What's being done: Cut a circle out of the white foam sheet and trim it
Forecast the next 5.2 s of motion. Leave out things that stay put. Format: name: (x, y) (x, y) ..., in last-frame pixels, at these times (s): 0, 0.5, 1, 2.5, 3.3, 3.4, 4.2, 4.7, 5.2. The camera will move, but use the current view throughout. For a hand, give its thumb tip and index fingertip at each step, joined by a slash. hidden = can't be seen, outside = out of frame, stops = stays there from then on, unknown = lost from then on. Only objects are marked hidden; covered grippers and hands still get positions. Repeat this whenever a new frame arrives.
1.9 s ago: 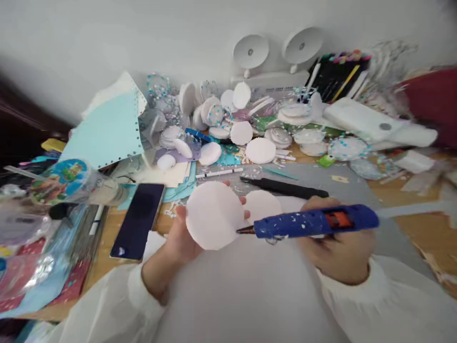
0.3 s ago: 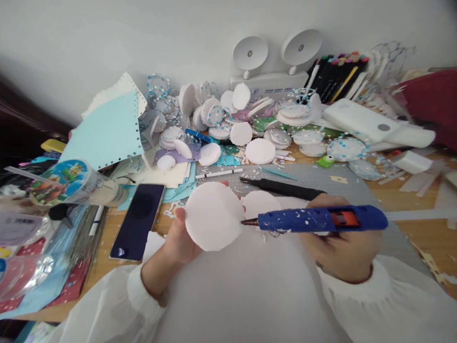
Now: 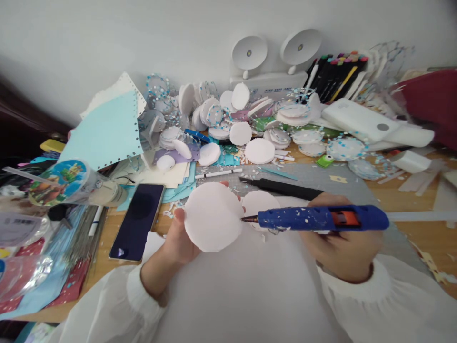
white foam circle: (214, 217) (215, 220) (221, 229) (234, 248) (235, 249) (236, 249) (233, 246) (227, 241) (221, 235)
blue hot glue gun: (323, 219) (325, 217) (330, 215) (333, 223) (337, 223) (336, 223) (335, 220) (332, 216) (332, 217)
left hand: (176, 207)/(227, 181) (176, 211)/(227, 184) (185, 221)/(236, 195) (208, 239)/(246, 219) (213, 238)/(247, 218) (215, 241)/(248, 218) (210, 241)/(249, 218) (199, 232)/(246, 211) (189, 220)/(243, 204)

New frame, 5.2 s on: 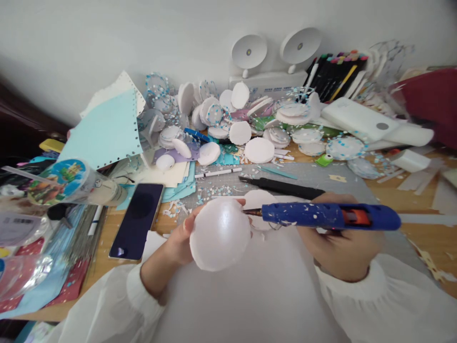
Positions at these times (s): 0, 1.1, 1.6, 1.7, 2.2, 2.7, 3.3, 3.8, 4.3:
white foam circle: (220, 233) (217, 217) (218, 213) (217, 213) (218, 217) (213, 217) (229, 236) (227, 244) (229, 244)
white foam circle: (259, 205) (259, 205) (259, 205) (259, 205) (259, 205) (258, 209) (257, 238) (246, 240) (243, 240)
blue hot glue gun: (331, 216) (452, 198) (436, 215) (416, 213) stops
left hand: (188, 219)/(242, 203) (189, 201)/(230, 191) (190, 198)/(228, 190) (189, 198)/(227, 190) (189, 200)/(230, 192) (180, 201)/(226, 192) (212, 226)/(243, 205) (220, 239)/(249, 209) (220, 238)/(247, 210)
right hand: (302, 208)/(311, 218) (366, 198)/(396, 218) (411, 218)/(417, 214) (400, 213)/(404, 216) (373, 267)/(367, 243) (253, 225)/(260, 192) (261, 274)/(274, 206) (248, 277)/(260, 217) (246, 279)/(257, 220)

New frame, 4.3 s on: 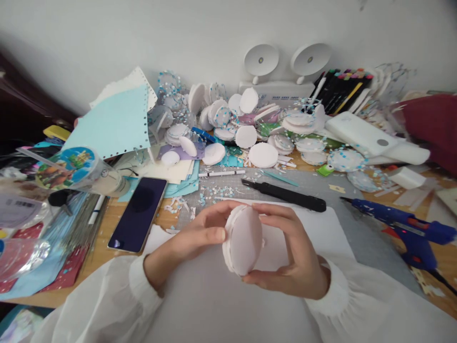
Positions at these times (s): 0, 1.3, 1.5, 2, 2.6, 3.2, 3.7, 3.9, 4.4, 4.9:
white foam circle: (232, 241) (252, 233) (252, 235) (252, 235) (250, 222) (259, 240) (258, 241) (258, 241) (246, 234) (251, 244)
white foam circle: (245, 239) (253, 226) (254, 227) (254, 227) (252, 214) (260, 234) (260, 236) (260, 235) (248, 229) (252, 238)
left hand: (226, 233)/(251, 210) (242, 235)/(249, 226) (241, 238)/(249, 228) (241, 236)/(248, 228) (240, 226)/(240, 217) (247, 246)/(256, 234) (246, 247)/(257, 232) (246, 245)/(257, 231) (246, 242)/(255, 228) (248, 254)/(261, 235)
right hand: (245, 276)/(261, 219) (264, 239)/(264, 232) (265, 239)/(266, 235) (264, 239)/(267, 237) (267, 227)/(269, 222) (265, 244)/(259, 235) (265, 246)/(259, 236) (264, 244)/(260, 236) (260, 237)/(256, 230) (265, 248)/(256, 238)

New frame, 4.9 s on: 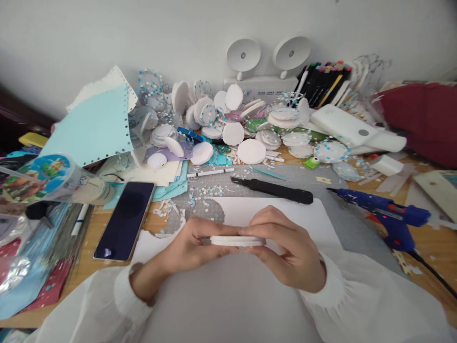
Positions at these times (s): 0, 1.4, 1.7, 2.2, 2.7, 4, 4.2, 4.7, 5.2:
white foam circle: (237, 244) (229, 246) (228, 245) (227, 253) (229, 239) (211, 225) (212, 228) (206, 222) (204, 222)
white foam circle: (237, 238) (230, 240) (228, 237) (227, 246) (233, 240) (215, 227) (216, 230) (209, 221) (206, 220)
black utility knife: (275, 191) (275, 191) (275, 191) (275, 191) (272, 189) (263, 188) (261, 191) (261, 191) (257, 195)
left hand: (236, 254)/(248, 233) (232, 258)/(244, 238) (230, 246)/(230, 247) (208, 230)/(232, 235) (221, 262)/(242, 204) (226, 254)/(232, 201) (226, 256)/(233, 203) (219, 242)/(226, 200) (214, 239)/(225, 200)
right hand: (250, 247)/(241, 238) (250, 253)/(245, 239) (253, 246)/(251, 244) (253, 231)/(252, 237) (267, 199)/(260, 189) (267, 206)/(264, 196) (265, 208)/(265, 196) (265, 206)/(265, 196) (263, 210)/(261, 203)

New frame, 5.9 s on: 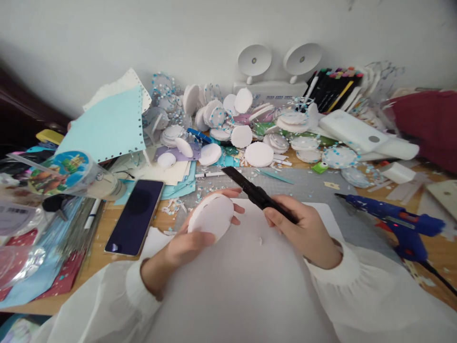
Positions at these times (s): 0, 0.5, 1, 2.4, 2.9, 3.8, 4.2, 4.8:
white foam circle: (211, 220) (215, 223) (228, 236) (240, 232) (240, 237) (241, 238) (235, 240) (231, 231)
white foam circle: (212, 217) (220, 224) (231, 236) (243, 233) (243, 237) (245, 238) (238, 241) (233, 232)
black utility knife: (260, 197) (268, 226) (244, 266) (241, 253) (245, 247) (249, 240) (274, 211) (266, 218)
left hand: (218, 241)/(234, 196) (232, 254)/(234, 203) (246, 299)/(251, 214) (252, 287)/(259, 214) (254, 287)/(259, 220) (253, 284)/(262, 237) (245, 294)/(256, 219) (228, 224)/(248, 202)
right hand: (265, 209)/(265, 210) (267, 230)/(264, 212) (243, 280)/(257, 255) (238, 260)/(255, 249) (243, 253)/(260, 240) (243, 248)/(261, 235) (271, 212)/(283, 219) (261, 220)/(276, 226)

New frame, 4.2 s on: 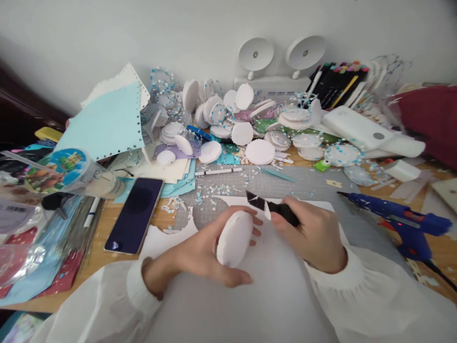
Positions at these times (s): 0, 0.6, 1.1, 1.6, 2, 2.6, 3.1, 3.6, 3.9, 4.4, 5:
white foam circle: (234, 239) (230, 230) (239, 229) (243, 238) (242, 238) (240, 254) (245, 230) (247, 232) (247, 234) (241, 237) (240, 234)
white foam circle: (237, 240) (233, 231) (243, 230) (247, 238) (246, 239) (245, 255) (249, 231) (251, 233) (251, 235) (244, 238) (244, 235)
black utility knife: (275, 210) (266, 217) (260, 245) (254, 260) (255, 255) (271, 225) (257, 251) (255, 253) (255, 250) (260, 234) (265, 231)
left hand: (244, 294)/(256, 218) (228, 223)/(248, 201) (243, 280)/(255, 205) (241, 313)/(259, 213) (238, 309)/(262, 217) (239, 309)/(266, 222) (242, 295)/(258, 205) (247, 303)/(260, 213) (244, 300)/(261, 214) (241, 289)/(257, 210) (241, 292)/(257, 207)
right hand: (271, 211)/(284, 218) (261, 219)/(276, 225) (258, 249)/(271, 245) (256, 272)/(269, 258) (259, 268)/(266, 251) (267, 235)/(277, 235) (257, 257)/(273, 249) (252, 259)/(271, 253) (254, 257)/(273, 250) (259, 241)/(273, 234) (263, 237)/(272, 232)

